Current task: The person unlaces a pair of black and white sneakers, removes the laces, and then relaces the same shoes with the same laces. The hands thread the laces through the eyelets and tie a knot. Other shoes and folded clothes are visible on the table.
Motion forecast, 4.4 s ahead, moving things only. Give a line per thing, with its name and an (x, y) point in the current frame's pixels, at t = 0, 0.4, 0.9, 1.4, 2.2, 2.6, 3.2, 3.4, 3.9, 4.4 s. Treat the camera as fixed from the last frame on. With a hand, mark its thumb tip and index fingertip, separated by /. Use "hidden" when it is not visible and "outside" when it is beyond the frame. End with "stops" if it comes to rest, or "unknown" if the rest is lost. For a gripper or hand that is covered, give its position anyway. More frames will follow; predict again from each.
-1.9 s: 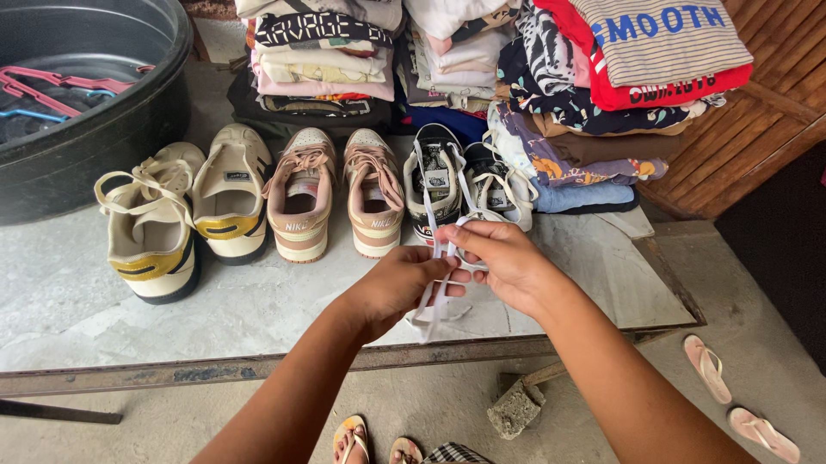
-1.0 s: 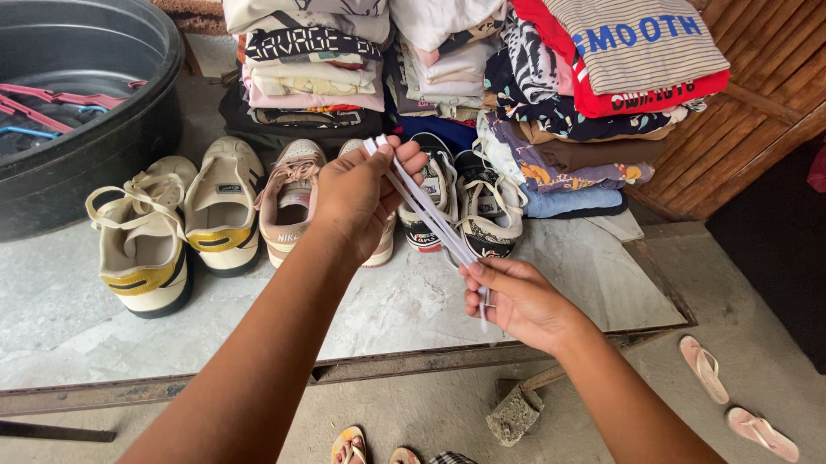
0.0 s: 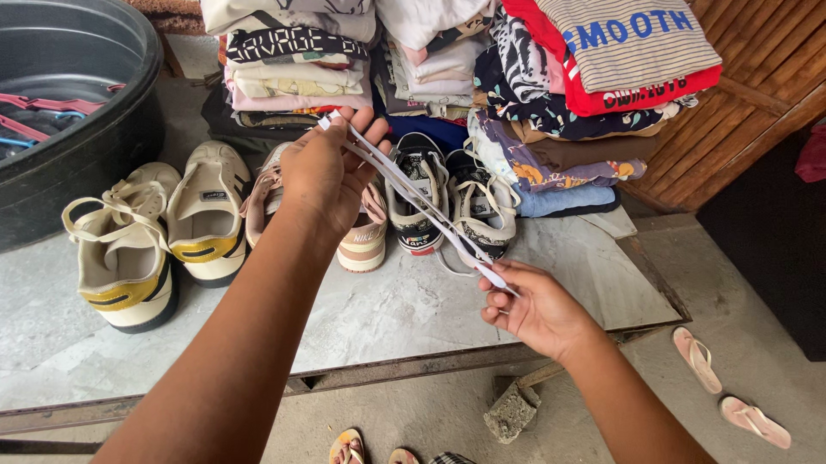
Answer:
white shoelace: (416, 201) (408, 187) (401, 188) (397, 175) (402, 155) (417, 168) (428, 189) (420, 182) (422, 202) (410, 281)
left hand: (336, 118)/(351, 111) (326, 93)/(342, 78) (335, 90)/(352, 79) (345, 78)/(367, 66) (358, 86)/(374, 58) (372, 108)/(384, 79) (370, 101)/(382, 75) (361, 76)/(384, 58) (359, 69)/(377, 62) (359, 171)/(371, 190)
right hand: (502, 269)/(487, 269) (501, 288)/(487, 293) (486, 317)/(475, 323) (459, 326)/(452, 334) (426, 252)/(417, 248) (415, 250)/(407, 249) (426, 264)/(414, 275) (455, 298)/(441, 303) (473, 334)/(461, 342) (481, 377)/(476, 388)

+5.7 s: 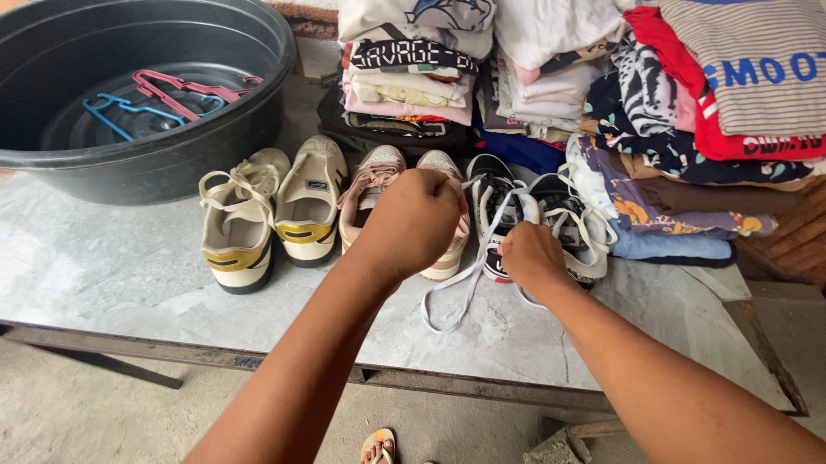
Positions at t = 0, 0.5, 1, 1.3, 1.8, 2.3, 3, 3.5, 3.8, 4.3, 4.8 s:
white shoelace: (475, 264) (475, 263) (482, 262) (461, 280) (508, 250) (524, 230) (491, 218) (466, 221) (506, 227) (516, 235) (501, 248)
left hand: (453, 183)/(458, 211) (452, 131)/(457, 178) (457, 148)/(471, 185) (471, 221)/(482, 224) (467, 191)/(467, 193) (476, 147)/(481, 147) (396, 87)/(411, 69) (400, 145)/(400, 140) (502, 218)/(500, 191) (516, 198)/(518, 204) (484, 206)/(470, 199)
right hand: (505, 248)/(504, 251) (503, 243)/(512, 241) (504, 245)/(509, 249) (521, 256)/(510, 258) (546, 302)/(531, 307) (547, 270)/(531, 275) (546, 298)/(530, 295) (558, 277)/(544, 271) (556, 219)/(549, 216) (578, 177)/(576, 180) (555, 191)/(546, 187)

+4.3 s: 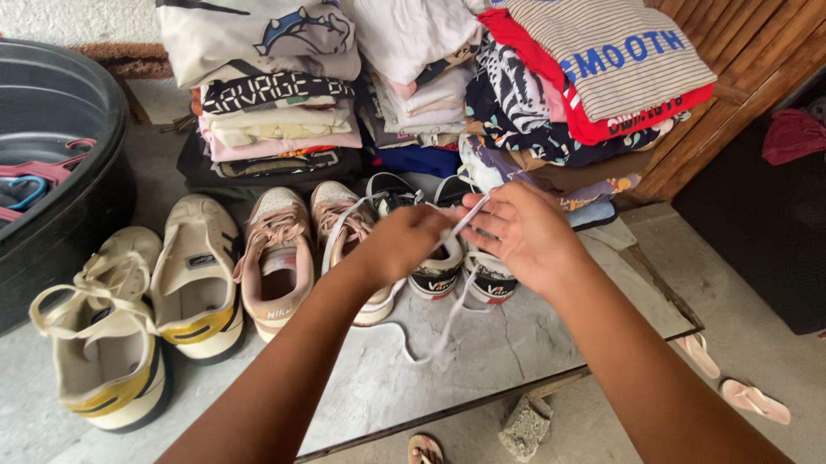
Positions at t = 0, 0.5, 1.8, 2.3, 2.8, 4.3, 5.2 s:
black and white Vans sneaker: (423, 245) (413, 239) (427, 271) (427, 269) (427, 270) (424, 264) (427, 272)
white shoelace: (452, 264) (436, 273) (409, 351) (398, 356) (408, 358) (440, 244) (421, 276)
left hand: (440, 225)/(441, 227) (402, 225)/(385, 220) (407, 260)/(404, 253) (411, 258)/(405, 248) (407, 255)/(399, 256) (400, 253)/(391, 247) (409, 250)/(401, 249)
right hand: (495, 194)/(493, 197) (470, 203)/(461, 200) (404, 215)/(401, 215) (395, 220)/(395, 221) (410, 229)/(400, 222) (460, 281)/(463, 281) (429, 265)/(428, 244)

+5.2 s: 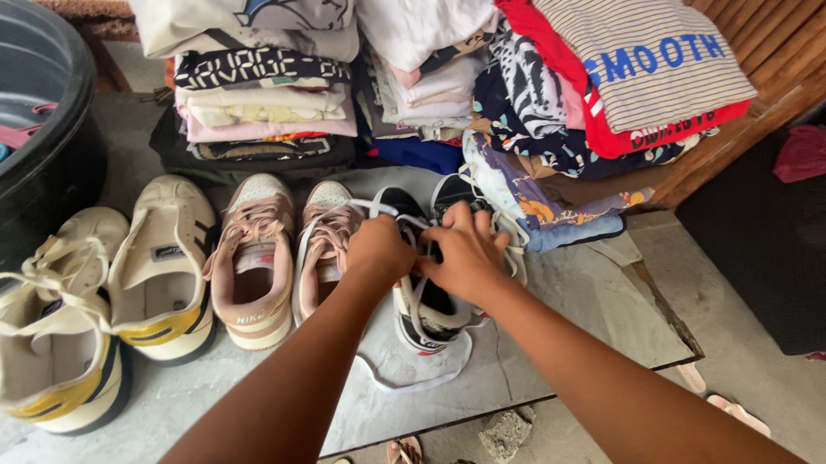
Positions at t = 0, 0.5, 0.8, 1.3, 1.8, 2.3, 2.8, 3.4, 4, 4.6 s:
black and white Vans sneaker: (419, 281) (331, 231) (334, 245) (355, 234) (316, 242) (320, 253) (320, 246) (330, 252) (325, 247) (324, 246)
white shoelace: (413, 284) (384, 381) (372, 384) (380, 384) (389, 244) (374, 388) (376, 302) (380, 361) (388, 356) (393, 302)
left hand: (402, 254)/(394, 251) (302, 207)/(295, 214) (289, 209)/(287, 221) (314, 210)/(315, 216) (268, 211)/(267, 207) (277, 213)/(269, 203) (270, 212)/(260, 198) (285, 206)/(271, 194) (288, 216)/(271, 197) (282, 219)/(269, 199)
right hand: (422, 272)/(423, 249) (342, 213)/(345, 209) (334, 239)/(344, 247) (359, 283)/(368, 290) (413, 200)/(409, 205) (324, 237)/(325, 233) (457, 405)/(471, 394) (326, 233)/(336, 211) (356, 260)/(365, 260) (429, 334)/(440, 332)

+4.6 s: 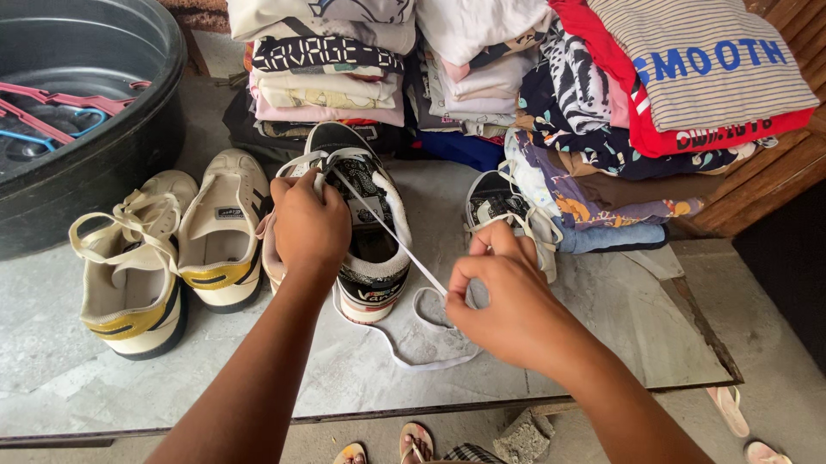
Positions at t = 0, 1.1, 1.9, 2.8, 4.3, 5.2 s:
white shoelace: (419, 271) (425, 292) (427, 290) (427, 301) (234, 103) (384, 147)
left hand: (327, 189)/(317, 172) (328, 152)/(337, 151) (331, 147)/(326, 149) (351, 180)/(328, 170) outside (364, 158)/(353, 190)
right hand: (451, 304)/(461, 303) (361, 151)/(368, 143) (373, 153)/(379, 149) (363, 192)/(372, 181) (362, 203)/(366, 201) outside

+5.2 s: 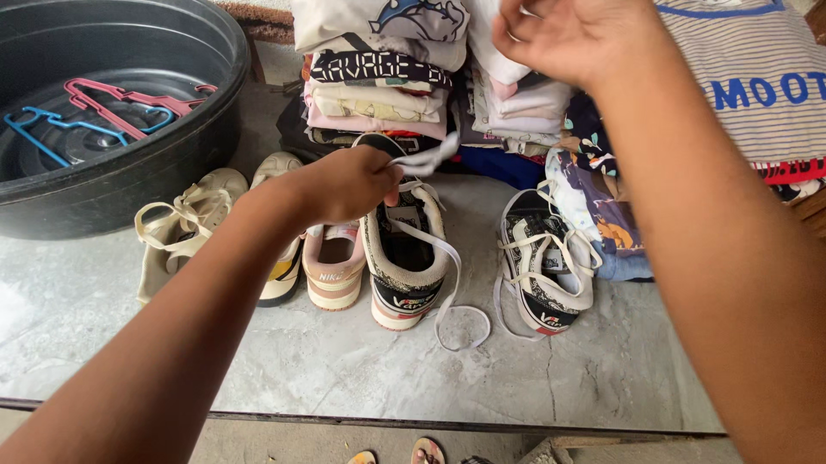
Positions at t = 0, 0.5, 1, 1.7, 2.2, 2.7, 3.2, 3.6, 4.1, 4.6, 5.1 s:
white shoelace: (426, 161) (430, 103) (435, 167) (398, 174) (383, 177) (374, 175) (366, 179) (362, 175) (362, 177) (429, 231) (376, 167)
left hand: (407, 170)/(392, 199) (334, 24)/(335, 69) (410, 122)/(440, 48) (300, 196)/(308, 189) (374, 221)/(382, 234) (395, 234)/(396, 239) (387, 234)/(390, 233) (385, 236)/(391, 231) stops
right hand: outside (501, 177)/(495, 193) (498, 128)/(477, 158) (509, 101)/(508, 93) (428, 170)/(427, 169) (425, 173)/(430, 160) (426, 184)/(414, 176) (419, 179)/(411, 170) (404, 181)/(399, 181) (472, 308)/(465, 326) (408, 222)/(423, 199)

